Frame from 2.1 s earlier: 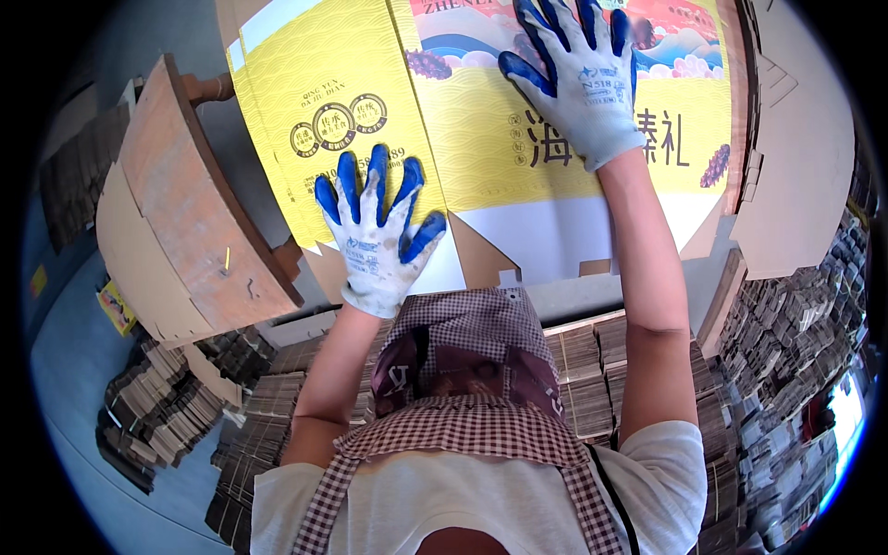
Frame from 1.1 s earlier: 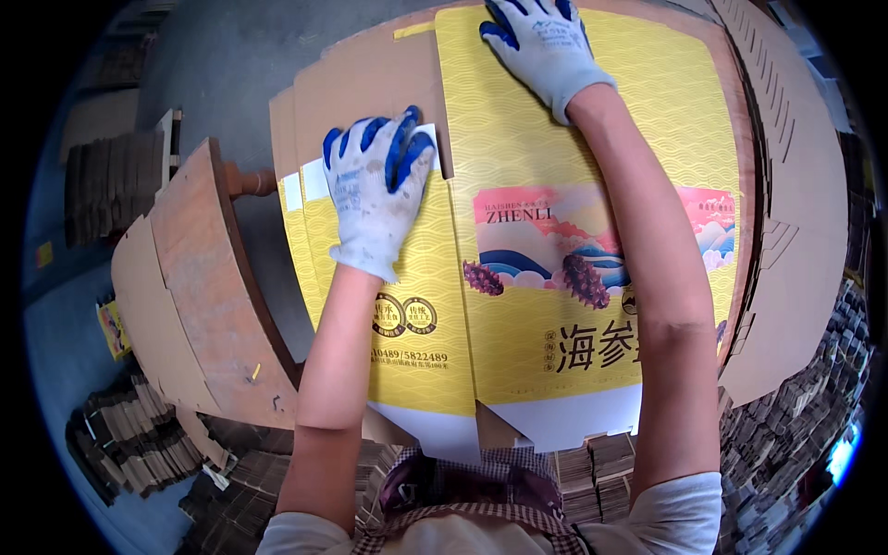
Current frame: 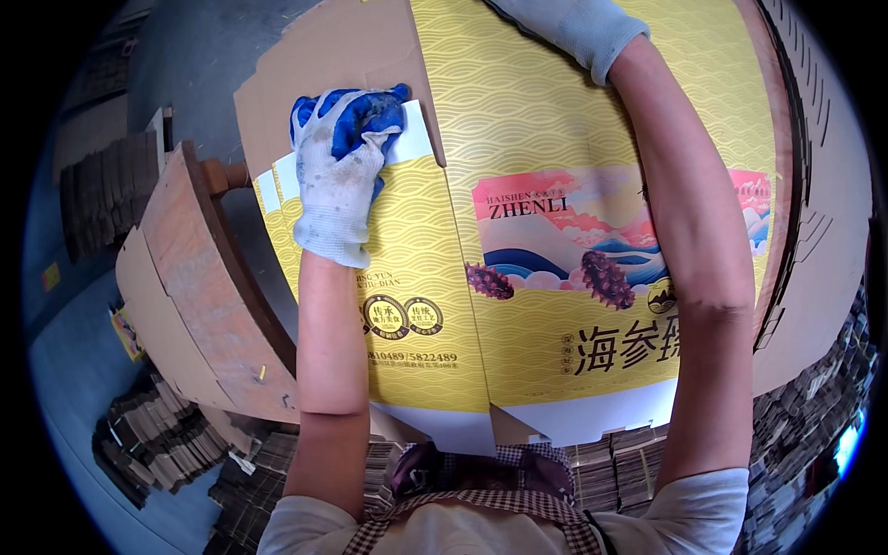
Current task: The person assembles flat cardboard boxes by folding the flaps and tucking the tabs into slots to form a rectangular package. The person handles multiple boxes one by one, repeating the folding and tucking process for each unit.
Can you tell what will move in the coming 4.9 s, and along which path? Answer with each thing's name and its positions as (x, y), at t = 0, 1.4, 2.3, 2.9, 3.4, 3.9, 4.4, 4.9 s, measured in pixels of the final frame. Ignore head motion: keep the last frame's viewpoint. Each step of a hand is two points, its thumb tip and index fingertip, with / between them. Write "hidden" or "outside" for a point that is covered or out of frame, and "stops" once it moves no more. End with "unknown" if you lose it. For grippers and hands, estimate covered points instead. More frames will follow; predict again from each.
yellow printed cardboard box: (513, 236) (537, 260) (533, 261) (423, 423) (564, 378) (572, 185) (583, 241) (570, 244)
left hand: (386, 130)/(384, 108) (383, 91)/(387, 79) (383, 84)/(390, 70) (148, 215)/(171, 171) (264, 388)/(267, 364) (304, 410)/(261, 398) (465, 409)/(471, 357) (455, 405)/(455, 348)
right hand: outside (587, 442)/(581, 380) (586, 430)/(564, 416) (632, 537)/(673, 500) (815, 451)/(824, 431) (771, 394)/(772, 374) (636, 414)/(644, 394) (518, 416)/(533, 382)

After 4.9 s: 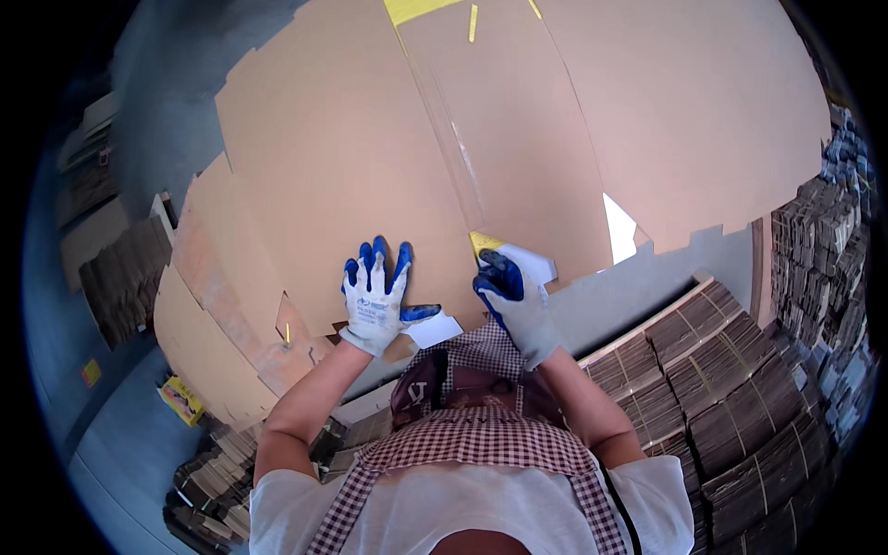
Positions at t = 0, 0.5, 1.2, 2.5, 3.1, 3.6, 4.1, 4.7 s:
yellow printed cardboard box: (458, 139) (462, 143) (465, 155) (449, 127) (455, 133) (453, 123) (437, 104) (451, 118)
left hand: (431, 310)/(404, 248) (414, 316)/(429, 263) (417, 320)/(430, 274) (463, 174)/(448, 120) (454, 139)/(445, 99) (475, 209)/(472, 168) (485, 208)/(470, 184) (457, 193)/(449, 172)
right hand: (474, 290)/(484, 263) (532, 261)/(540, 226) (531, 254)/(538, 218) (538, 259)/(547, 225) (536, 259)/(544, 226) (536, 250)/(544, 213) (426, 89)/(426, 124) (462, 164)/(462, 189)

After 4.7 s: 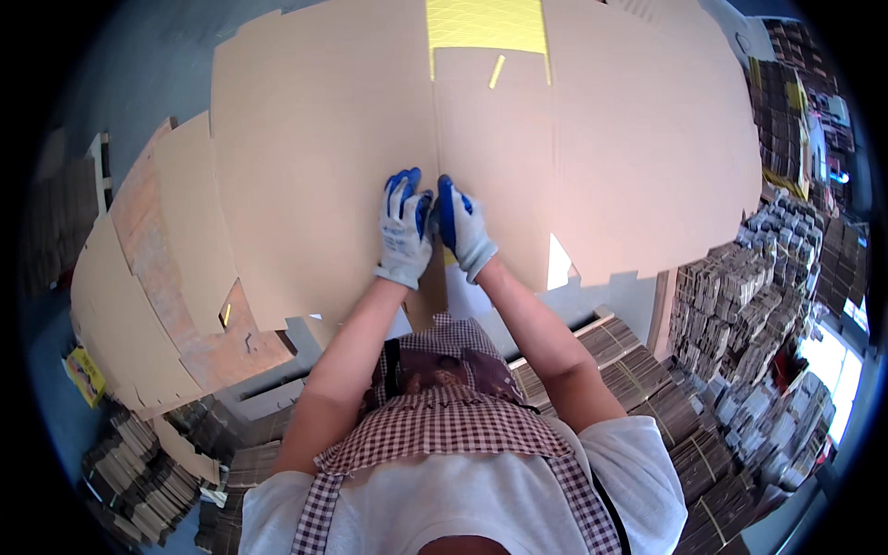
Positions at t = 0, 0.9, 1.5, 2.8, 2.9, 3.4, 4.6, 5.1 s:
yellow printed cardboard box: (444, 146) (463, 157) (402, 172) (392, 181) (393, 180) (402, 176) (386, 152) (391, 156)
left hand: (431, 211)/(429, 192) (441, 210)/(448, 183) (451, 270)/(451, 238) (342, 265)/(328, 235) (348, 256)/(337, 227) (349, 250)/(344, 222) (325, 100)/(319, 80) (317, 102)/(315, 93)
right hand: (443, 188)/(436, 208) (693, 274)/(690, 257) (480, 312)/(466, 274) (431, 164)/(441, 117) (429, 164)/(440, 117) (430, 168)/(446, 116) (369, 28)/outside (369, 20)/outside

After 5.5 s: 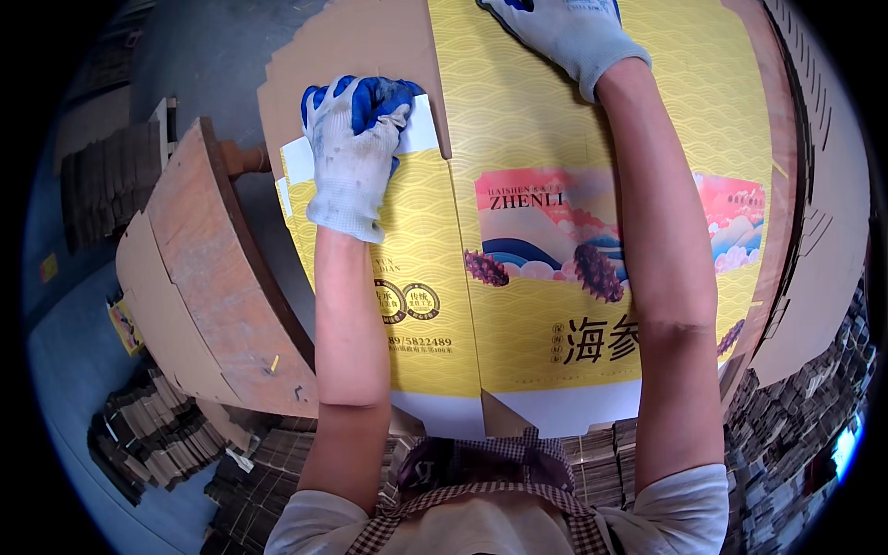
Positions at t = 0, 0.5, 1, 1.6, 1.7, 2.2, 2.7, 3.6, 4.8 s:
yellow printed cardboard box: (506, 229) (508, 230) (507, 231) (509, 234) (510, 233) (501, 233) (516, 239) (514, 270) (512, 269)
left hand: (404, 108)/(398, 105) (392, 103)/(388, 99) (403, 102)/(396, 97) (402, 97)/(395, 97) (402, 98)/(394, 98) (413, 101)/(390, 104) (421, 76)/(391, 100) (401, 55)/(386, 80) (477, 429)/(484, 399)
right hand: outside outside outside outside outside outside (516, 91)/(533, 28) (522, 415)/(531, 358) (522, 421)/(536, 359)

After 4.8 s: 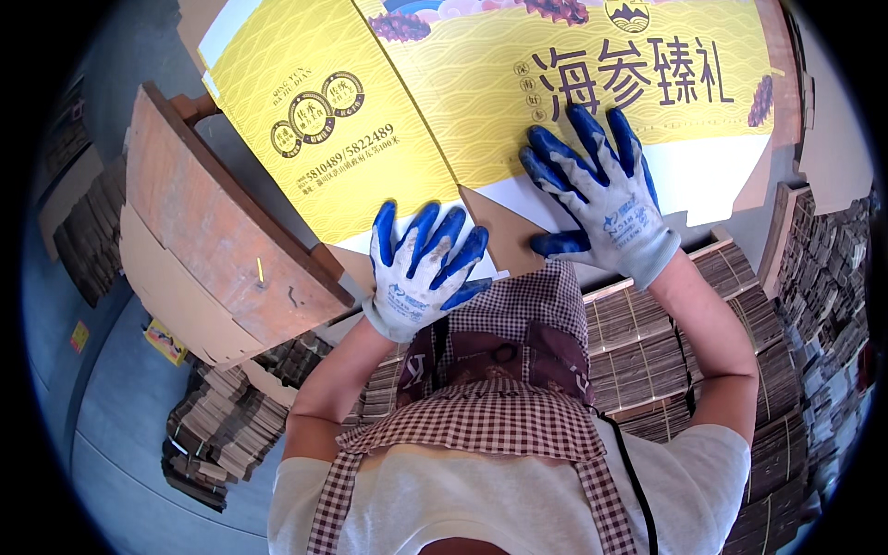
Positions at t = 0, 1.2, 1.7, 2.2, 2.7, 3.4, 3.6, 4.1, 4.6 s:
yellow printed cardboard box: (458, 62) (429, 6) outside outside outside outside outside outside outside
left hand: (486, 282)/(479, 232) (494, 238)/(440, 148) (427, 25)/outside (513, 239)/(453, 156) (325, 157)/(294, 166) (332, 162)/(314, 160) (335, 149)/(316, 149) (326, 190)/(295, 199) (341, 197)/(315, 193)
right hand: (536, 253)/(524, 157) (543, 246)/(525, 168) (543, 248)/(527, 171) (541, 239)/(526, 153) (713, 29)/(743, 25) (691, 41)/(724, 22) (702, 40)/(729, 25) (809, 174)/(794, 187) (819, 213)/(814, 198)

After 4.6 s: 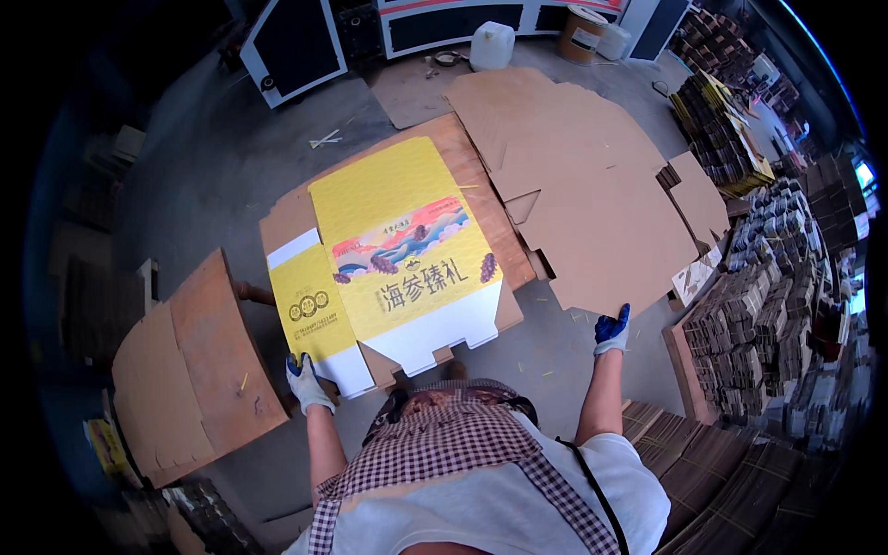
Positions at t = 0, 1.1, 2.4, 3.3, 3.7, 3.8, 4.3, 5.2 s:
yellow printed cardboard box: (382, 264) (333, 255) stops
die-cut cardboard sheet with glue strip: (583, 187) (484, 187) (516, 211) (486, 229) stops
die-cut cardboard sheet: (157, 395) (157, 395) (244, 357) (279, 342) (289, 332) (291, 329) (292, 307) (303, 300)
left hand: (307, 355)/(293, 354) (230, 420)/(216, 428) (313, 403)/(318, 389) (363, 411)/(365, 401) (382, 431)/(396, 432) (376, 432)/(385, 424) (353, 288)/(343, 262) (362, 284)/(352, 257)
right hand: (627, 305)/(622, 301) (551, 193)/(552, 190) (587, 278)/(587, 284) (574, 269)/(587, 263) (371, 386)/(366, 376) (376, 389)/(370, 381) (394, 403)/(388, 399) (402, 402)/(395, 398)

